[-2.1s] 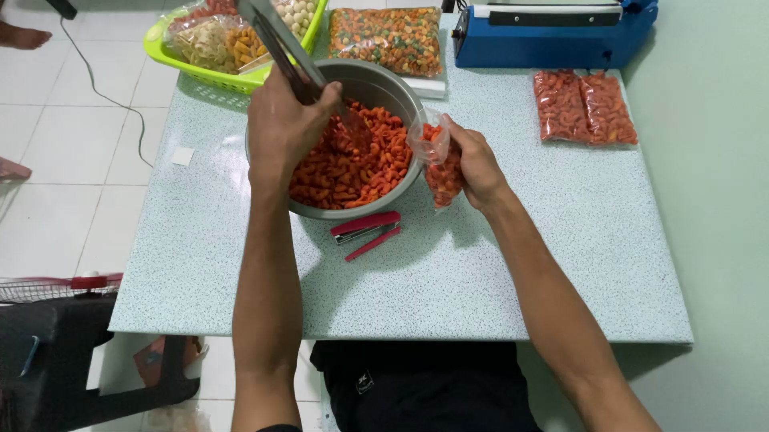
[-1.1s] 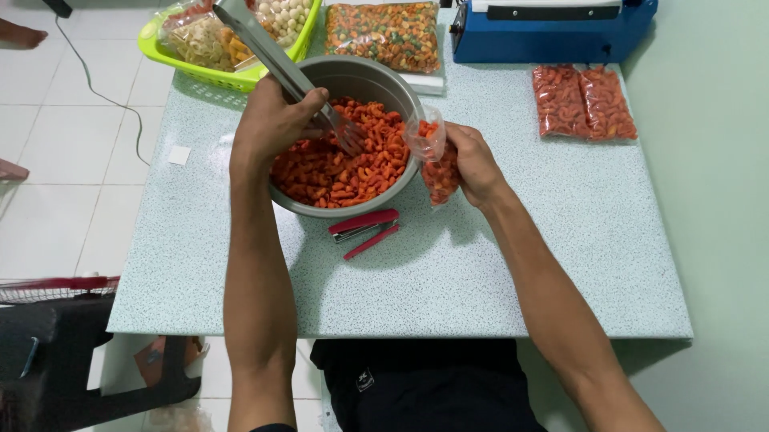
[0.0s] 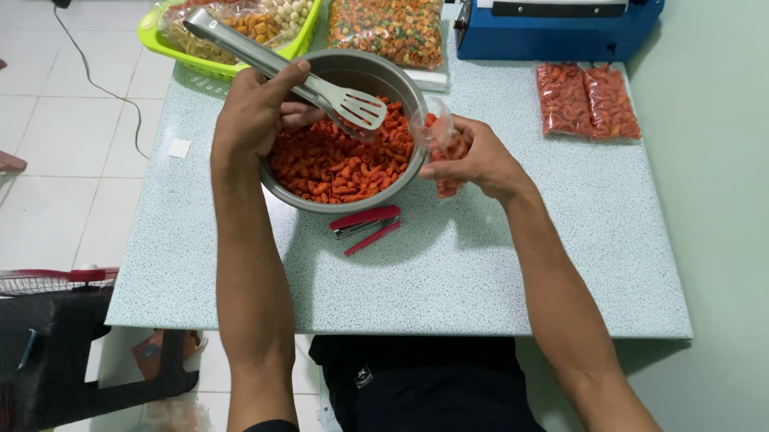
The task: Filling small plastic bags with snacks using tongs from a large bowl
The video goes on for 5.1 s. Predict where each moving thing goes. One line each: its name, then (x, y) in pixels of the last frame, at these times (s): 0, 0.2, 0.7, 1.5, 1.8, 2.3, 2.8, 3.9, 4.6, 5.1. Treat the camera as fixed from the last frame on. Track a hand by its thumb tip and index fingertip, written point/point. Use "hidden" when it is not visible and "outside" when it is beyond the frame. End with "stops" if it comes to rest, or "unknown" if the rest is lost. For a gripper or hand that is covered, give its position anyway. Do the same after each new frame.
metal slotted tongs: (288, 73) (291, 73) (317, 69) (354, 76) (362, 73) (353, 68) (375, 69) (458, 83) (460, 83) (456, 73)
small clear bag of orange snacks: (445, 146) (443, 149) (446, 157) (445, 161) (444, 161) (443, 160) (445, 159) (529, 114) stops
left hand: (310, 65)/(313, 83) (307, 63)/(315, 71) (332, 56)/(346, 69) (377, 61)/(379, 76) (393, 62)/(385, 76) (372, 49)/(362, 63) (393, 57)/(391, 65) (459, 126)/(457, 86) (459, 123)/(455, 99) (462, 112)/(457, 93)
right hand: (424, 172)/(425, 140) (418, 184)/(424, 145) (423, 188)/(424, 159) (422, 190)/(415, 153) (419, 190)/(417, 163) (421, 190)/(420, 164) (429, 187)/(426, 135) (501, 131)/(518, 107) (495, 131)/(513, 116) (500, 130)/(518, 110)

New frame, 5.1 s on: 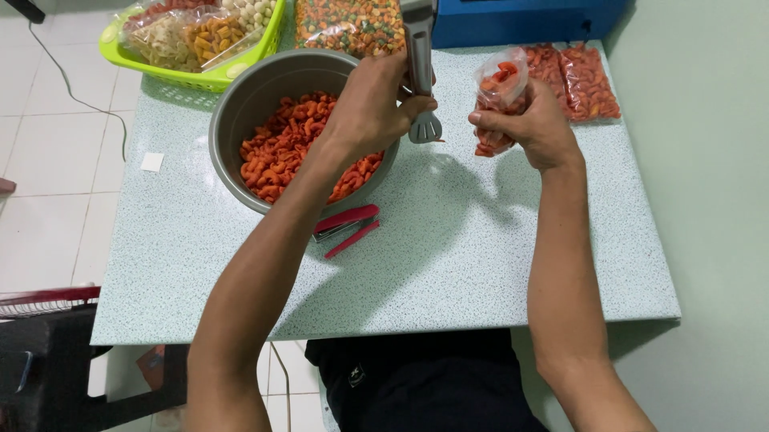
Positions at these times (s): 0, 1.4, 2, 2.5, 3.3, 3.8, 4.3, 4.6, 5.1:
metal slotted tongs: (421, 66) (236, 72) (237, 79) (247, 80) (275, 92) (273, 93) (262, 82) (284, 85) (295, 80)
small clear bag of orange snacks: (499, 102) (417, 146) (417, 146) (417, 145) (418, 146) (418, 147) (418, 160) (415, 165) (413, 170)
left hand: (430, 106)/(424, 86) (275, 78)/(237, 66) (256, 67)/(247, 77) (273, 75)/(262, 84) (292, 88)/(290, 94) (291, 87)/(297, 104) (266, 66)/(285, 77) (291, 66)/(289, 82) (315, 71)/(317, 81)
right hand: (472, 120)/(490, 98) (395, 163)/(396, 131) (392, 162)/(395, 136) (392, 161)/(397, 137) (392, 161)/(399, 139) (394, 173)/(398, 138) (393, 181)/(400, 156) (387, 186)/(381, 143) (386, 186)/(389, 156)

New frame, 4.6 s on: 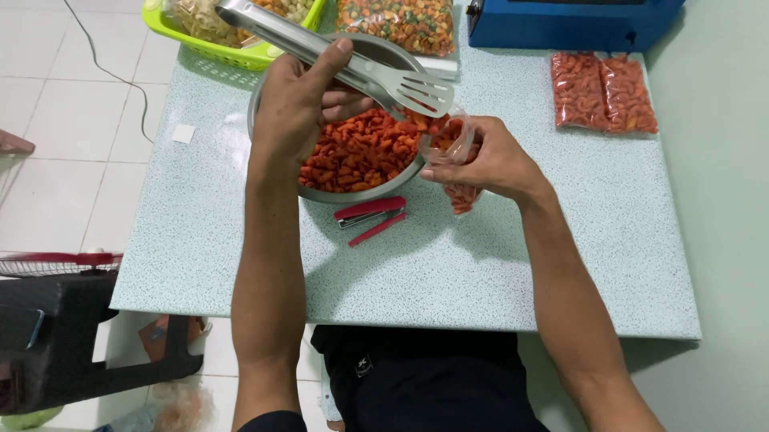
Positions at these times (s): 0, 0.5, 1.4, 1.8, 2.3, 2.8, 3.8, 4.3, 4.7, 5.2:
metal slotted tongs: (336, 65) (353, 60) (361, 71) (343, 84) (340, 81) (335, 57) (330, 54) (279, 41) (284, 82) (275, 98)
small clear bag of orange snacks: (454, 160) (451, 164) (452, 170) (455, 174) (456, 159) (456, 155) (460, 147) (468, 133) (480, 124) (493, 116)
left hand: (348, 46)/(340, 63) (377, 52)/(372, 64) (414, 82)/(385, 62) (416, 107)/(388, 66) (396, 100)/(371, 62) (359, 56)/(349, 44) (351, 49)/(342, 37) (312, 34)/(292, 51) (240, 9)/(247, 25) (157, 31)/(163, 50)
right hand: (425, 177)/(421, 134) (423, 177)/(426, 148) (426, 173)/(429, 121) (423, 169)/(439, 144) (425, 164)/(431, 129) (425, 165)/(429, 116) (428, 157)/(433, 113) (438, 136)/(457, 116) (452, 119)/(472, 99) (469, 105)/(488, 88)

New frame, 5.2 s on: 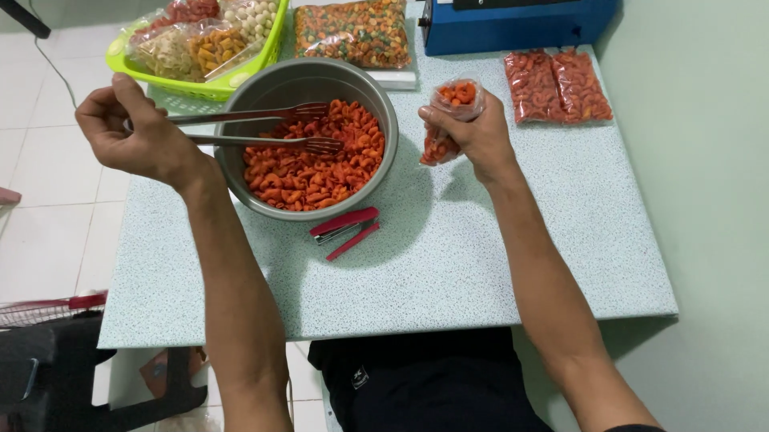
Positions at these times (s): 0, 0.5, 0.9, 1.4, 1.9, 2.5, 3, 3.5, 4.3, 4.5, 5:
small clear bag of orange snacks: (448, 121) (447, 122) (443, 125) (457, 117) (469, 114) (443, 136) (449, 132) (452, 138) (449, 137) stops
left hand: (113, 79)/(122, 95) (106, 90)/(114, 111) (119, 87)/(124, 107) (475, 188)/(465, 187) (468, 164)/(422, 133) (447, 161)/(441, 160) (452, 158)/(441, 147) (453, 158)/(449, 154) (445, 136)/(445, 142) (455, 155)/(444, 148) (452, 151)/(452, 145)
right hand: (423, 114)/(441, 96) (420, 117)/(438, 98) (414, 123)/(434, 104) (429, 109)/(453, 96) (436, 113)/(456, 92) (445, 154)/(443, 98) (452, 120)/(448, 89) (447, 125)/(434, 106) (446, 146)/(441, 99) (446, 151)/(442, 99) (458, 118)/(447, 93)

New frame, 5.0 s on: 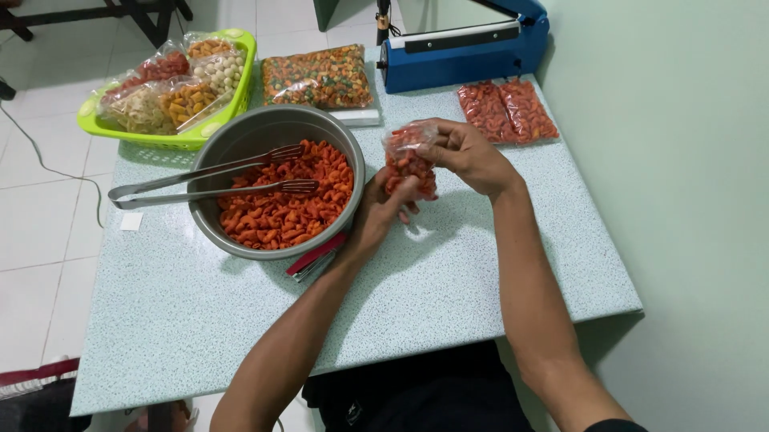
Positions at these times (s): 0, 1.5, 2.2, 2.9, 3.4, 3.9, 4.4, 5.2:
small clear bag of orange snacks: (411, 161) (410, 166) (412, 165) (435, 159) (436, 163) (427, 161) stops
left hand: (414, 178)/(414, 173) (415, 185)/(411, 189) (414, 179)/(413, 177) (444, 180)/(436, 171) (433, 167)/(432, 166) (441, 176)/(431, 169) (454, 187)/(441, 183) (452, 190)/(441, 177)
right hand: (415, 149)/(402, 127) (404, 154)/(393, 146) (412, 158)/(398, 143) (437, 169)/(439, 138) (439, 159)/(437, 137) (433, 163)/(431, 137) (433, 171)/(437, 132) (440, 168)/(437, 131)

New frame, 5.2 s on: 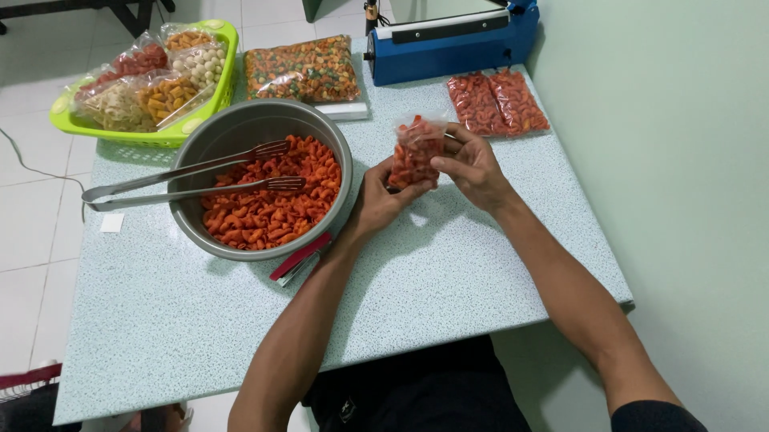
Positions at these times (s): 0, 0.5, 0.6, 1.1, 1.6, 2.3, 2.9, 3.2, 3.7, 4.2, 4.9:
small clear bag of orange snacks: (417, 152) (420, 151) (418, 152) (417, 153) (428, 165) (436, 173) (433, 177) (430, 180) (436, 181) (436, 180) (431, 170)
left hand: (441, 185)/(430, 172) (436, 179)/(425, 176) (436, 181)/(424, 171) (416, 160)/(418, 170) (427, 178)/(423, 163) (425, 168)/(431, 159) (449, 205)/(443, 179) (443, 201)/(434, 181) (447, 205)/(437, 186) (446, 206)/(445, 186) (438, 190)/(432, 174)
right hand: (428, 163)/(425, 124) (437, 150)/(432, 127) (435, 151)/(430, 127) (437, 147)/(434, 126) (427, 155)/(427, 120) (435, 137)/(431, 132) (441, 138)/(435, 133) (420, 155)/(416, 146) (432, 144)/(432, 139) (438, 144)/(438, 131) (452, 130)/(434, 126)

